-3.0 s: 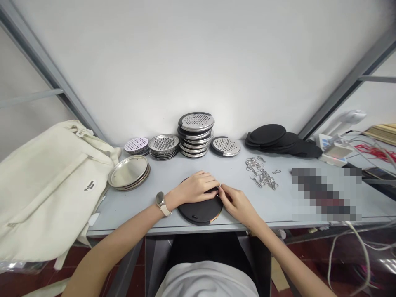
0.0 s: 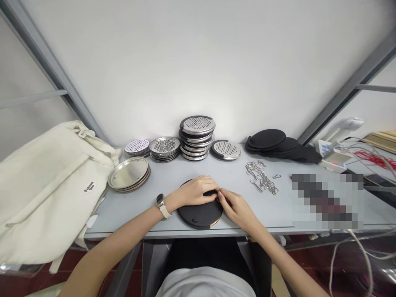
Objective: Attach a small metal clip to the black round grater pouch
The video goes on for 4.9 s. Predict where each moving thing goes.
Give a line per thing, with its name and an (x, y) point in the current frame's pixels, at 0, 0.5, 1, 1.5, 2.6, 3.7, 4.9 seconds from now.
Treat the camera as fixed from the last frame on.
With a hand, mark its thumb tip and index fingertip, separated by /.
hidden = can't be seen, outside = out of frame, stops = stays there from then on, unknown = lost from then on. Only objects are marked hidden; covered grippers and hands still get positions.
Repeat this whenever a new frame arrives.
left hand: (217, 195)/(217, 196) (217, 195)/(220, 191) (217, 195)/(213, 190) (216, 196)/(222, 187) (217, 196)/(221, 194) stops
right hand: (219, 195)/(217, 201) (219, 195)/(221, 203) stops

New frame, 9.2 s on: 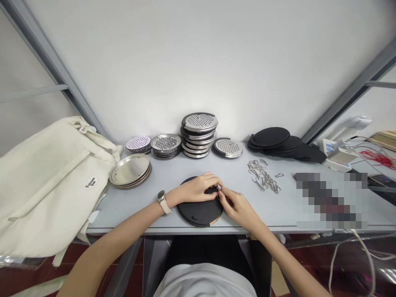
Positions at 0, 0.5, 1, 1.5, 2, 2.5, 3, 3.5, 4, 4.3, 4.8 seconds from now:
left hand: (217, 193)/(223, 191) (217, 194)/(219, 192) (217, 194)/(224, 186) (217, 193)/(219, 191) (217, 193)/(218, 194) (215, 190)/(218, 193) (216, 190)/(217, 191) (217, 188)/(220, 190) (217, 186)/(222, 188) (216, 184)/(220, 187) (216, 195)/(219, 189)
right hand: (220, 194)/(220, 202) (220, 194)/(221, 202) (220, 194)/(224, 203) (221, 193)/(223, 202) (221, 193)/(223, 203) (223, 191)/(228, 200) (221, 193)/(221, 193) (220, 193)/(220, 189) (222, 193)/(222, 191) (224, 191)/(225, 196) (222, 193)/(226, 199)

